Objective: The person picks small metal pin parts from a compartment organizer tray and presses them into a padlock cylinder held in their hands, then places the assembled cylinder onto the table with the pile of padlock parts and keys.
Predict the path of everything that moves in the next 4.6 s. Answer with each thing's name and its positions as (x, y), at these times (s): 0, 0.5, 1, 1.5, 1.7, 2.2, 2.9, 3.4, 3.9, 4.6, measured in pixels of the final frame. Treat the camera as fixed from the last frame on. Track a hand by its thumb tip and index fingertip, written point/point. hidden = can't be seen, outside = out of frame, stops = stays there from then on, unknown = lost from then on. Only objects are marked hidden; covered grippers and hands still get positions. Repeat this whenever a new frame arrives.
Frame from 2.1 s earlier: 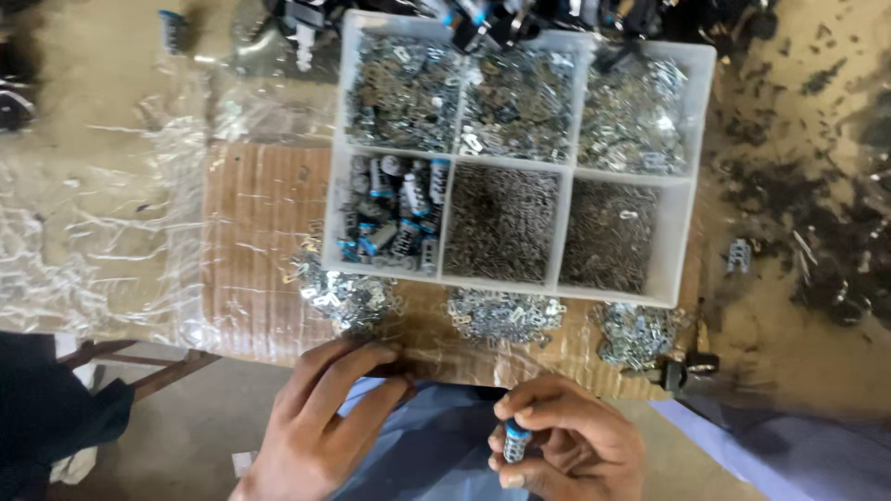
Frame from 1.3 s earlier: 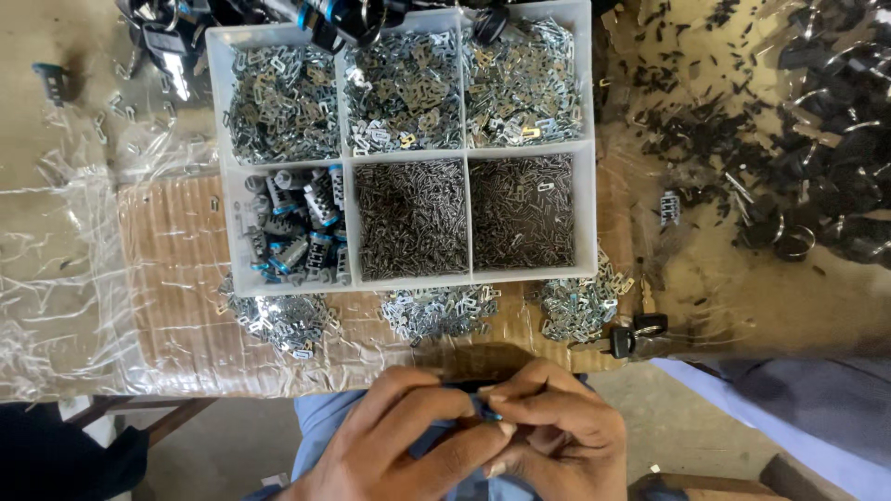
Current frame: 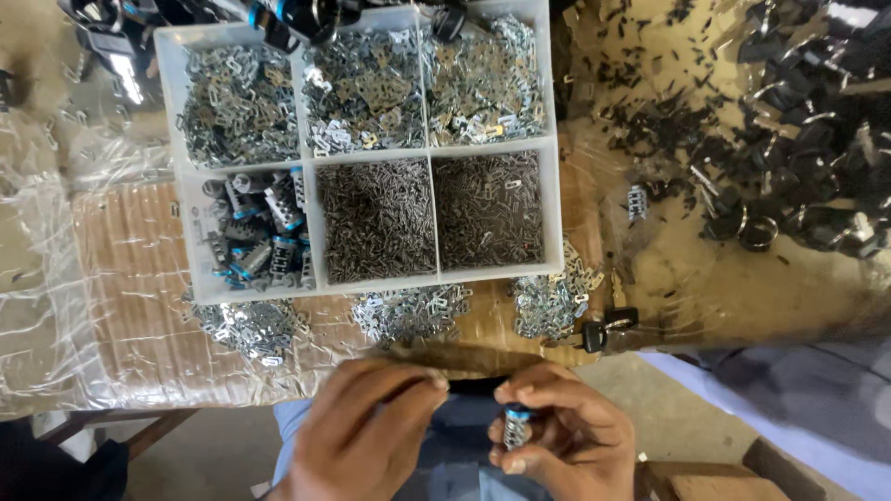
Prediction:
grey lock cylinder with blue cap: (517, 426) (472, 440) (459, 444) (456, 420) (456, 422) (448, 414) (476, 439) (487, 430) (464, 451) (485, 419)
left hand: (437, 398)/(436, 381) (444, 455)/(452, 448) (349, 388)/(308, 334) (341, 406)/(327, 396) (415, 440)/(407, 434) (402, 460)/(399, 441) (363, 445)/(374, 411) (451, 438)/(435, 443) (447, 467)/(435, 417) (411, 427)/(407, 435)
right hand: (506, 454)/(523, 400) (473, 458)/(469, 416) (456, 459)/(452, 412) (453, 448)/(459, 395) (454, 451)/(458, 397) (447, 435)/(453, 389) (466, 458)/(478, 410) (483, 451)/(491, 403) (468, 492)/(461, 437) (479, 443)/(494, 392)

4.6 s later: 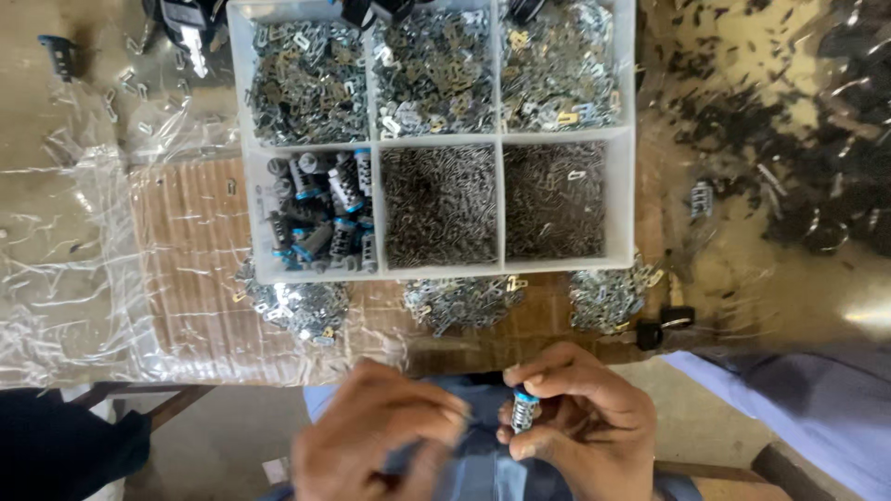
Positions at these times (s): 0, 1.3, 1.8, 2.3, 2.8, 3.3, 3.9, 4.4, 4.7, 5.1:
grey lock cylinder with blue cap: (522, 411) (754, 382) (649, 371) (493, 354) (501, 361) (472, 407) (473, 427) hidden hidden hidden
black-headed keys on a ring: (664, 324) (677, 331) (391, 438) (462, 408) (463, 422) (453, 412) hidden hidden hidden hidden
left hand: (455, 415)/(452, 423) (644, 372)/(643, 347) (419, 416)/(403, 421) (471, 396)/(470, 382) (471, 407)/(465, 395) (445, 409)/(435, 409) (500, 414)/(468, 406) (323, 229)/(284, 184) (326, 229)/(328, 202) (455, 237)/(452, 197)
right hand: (515, 434)/(532, 384) (775, 376)/(733, 360) (506, 369)/(506, 355) (510, 374)/(513, 353) (513, 374)/(523, 345) (456, 416)/(479, 386) (470, 429)/(496, 407) (526, 277)/(547, 191) (451, 202)/(452, 152) (528, 188)/(511, 134)

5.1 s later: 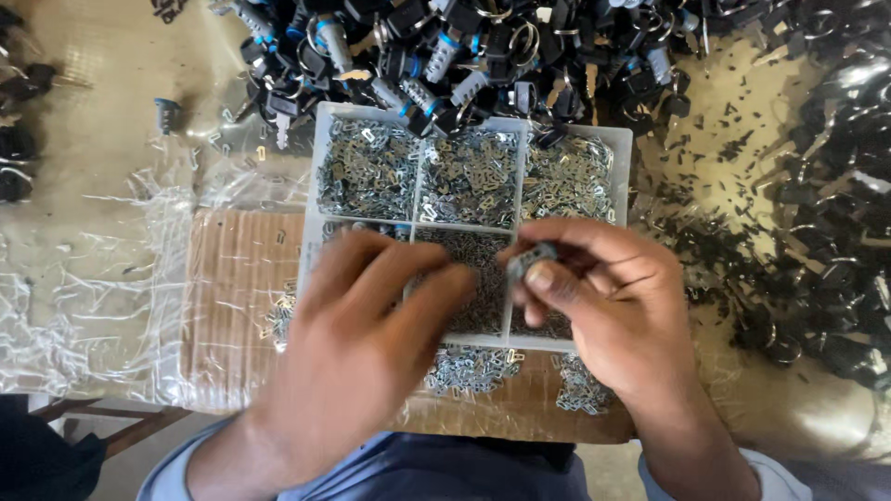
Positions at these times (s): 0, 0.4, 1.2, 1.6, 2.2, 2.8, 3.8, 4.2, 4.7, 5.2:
grey lock cylinder with blue cap: (530, 263) (522, 283) (513, 292) (503, 286) (504, 289) (513, 283) (513, 276) (515, 284) (515, 284) (504, 288)
left hand: (467, 313)/(469, 280) (460, 284)/(460, 270) (498, 293)/(484, 283) (496, 296)/(482, 280) (485, 305)/(472, 291) (479, 293)/(467, 273) (469, 289)/(457, 269) (480, 296)/(477, 276) (490, 292)/(483, 274) (502, 304)/(480, 287)
right hand: (531, 278)/(521, 232) (540, 279)/(523, 245) (511, 309)/(521, 274) (511, 305)/(517, 273) (511, 305)/(516, 276) (518, 299)/(528, 258) (512, 295)/(524, 251) (519, 297)/(530, 258) (519, 296)/(531, 257) (507, 308)/(515, 282)

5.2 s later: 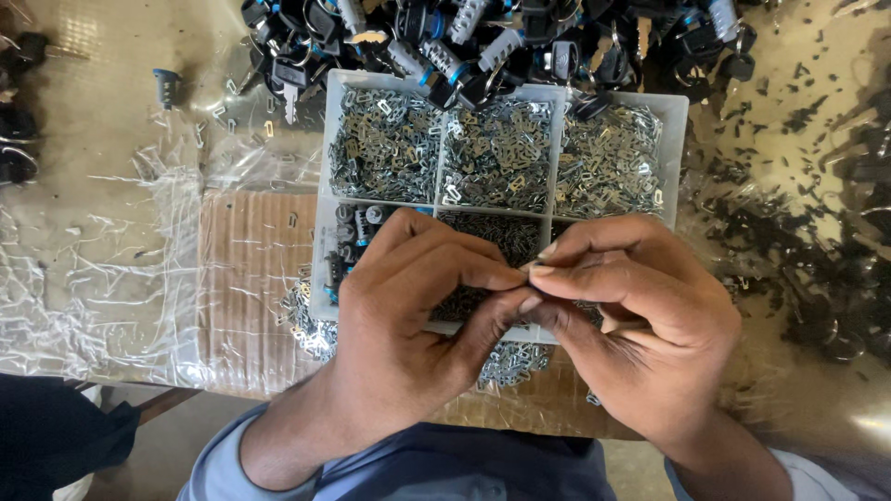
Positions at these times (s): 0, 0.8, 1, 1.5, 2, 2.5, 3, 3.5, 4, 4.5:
grey lock cylinder with blue cap: (533, 276) (546, 267) (544, 279) (540, 283) (557, 262) (543, 270) (549, 270) (542, 282) (684, 458) (591, 479)
left hand: (532, 296)/(508, 276) (503, 283)/(504, 260) (508, 292)/(508, 267) (510, 304)/(507, 281) (497, 264)/(501, 250) (515, 284)/(505, 259) (507, 282)/(499, 260) (507, 284)/(488, 257) (523, 354)/(528, 346) (826, 139)/(855, 115)
right hand: (535, 297)/(546, 270) (551, 285)/(565, 248) (548, 291)/(562, 258) (540, 297)/(557, 266) (556, 280)/(578, 236) (551, 285)/(565, 249) (556, 287)/(574, 247) (551, 295)/(566, 266) (651, 473)/(716, 439) outside/(606, 472)

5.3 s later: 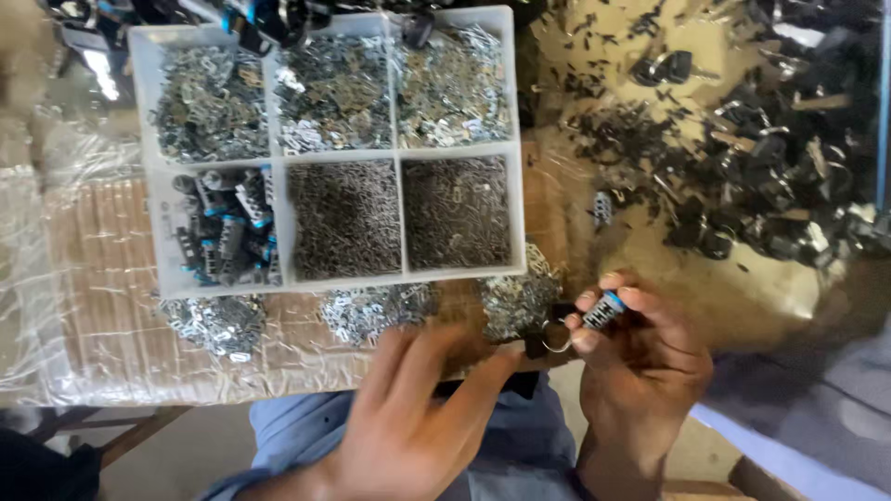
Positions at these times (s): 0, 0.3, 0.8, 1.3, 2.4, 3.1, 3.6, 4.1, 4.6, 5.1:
grey lock cylinder with blue cap: (601, 310) (615, 374) (469, 440) (456, 425) (445, 436) (478, 436) (465, 425) (420, 437) (394, 458) (410, 437)
left hand: (463, 389)/(487, 354) (375, 400)/(390, 380) (389, 423)/(405, 359) (404, 425)/(393, 415) (409, 461)/(406, 439) (394, 407)/(401, 378) (425, 443)/(415, 432) (392, 426)/(364, 421) (373, 468)/(362, 456) (329, 410)/(300, 383)
right hand: (589, 343)/(636, 312) (593, 403)/(642, 360) (468, 460)/(477, 416) (452, 455)/(464, 404) (443, 469)/(452, 413) (461, 467)/(480, 414) (450, 463)/(467, 406) (416, 475)/(426, 417) (405, 489)/(402, 433) (399, 476)/(401, 419)

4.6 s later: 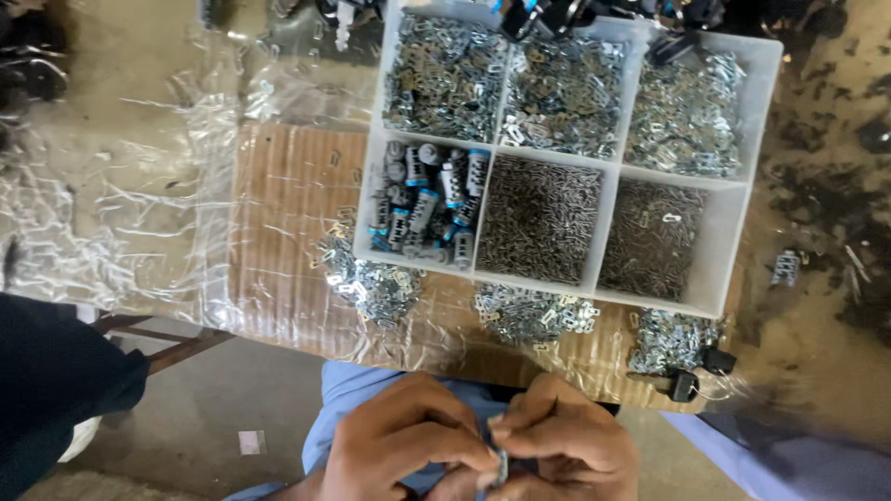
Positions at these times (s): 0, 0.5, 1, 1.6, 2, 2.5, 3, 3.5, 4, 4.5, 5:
grey lock cylinder with blue cap: (498, 459) (509, 441) (512, 458) (528, 449) (568, 447) (620, 476) (590, 480) (566, 444) (559, 434) (571, 461) (552, 440)
left hand: (496, 468)/(491, 455) (456, 399)/(447, 369) (450, 373)/(419, 306) (421, 393)/(413, 391) (557, 463)/(569, 453) (587, 387)/(617, 326) (514, 416)/(538, 392) (554, 451)/(551, 440) (541, 457)/(551, 443) (516, 401)/(526, 366) (473, 420)/(493, 413)
right hand: (504, 493)/(511, 438) (491, 476)/(504, 422) (502, 480)/(521, 438) (513, 472)/(539, 433) (551, 476)/(576, 431) (600, 499)/(634, 453) outside/(601, 460) (545, 476)/(576, 424) (541, 470)/(567, 421) (550, 483)/(583, 440) (534, 462)/(565, 414)

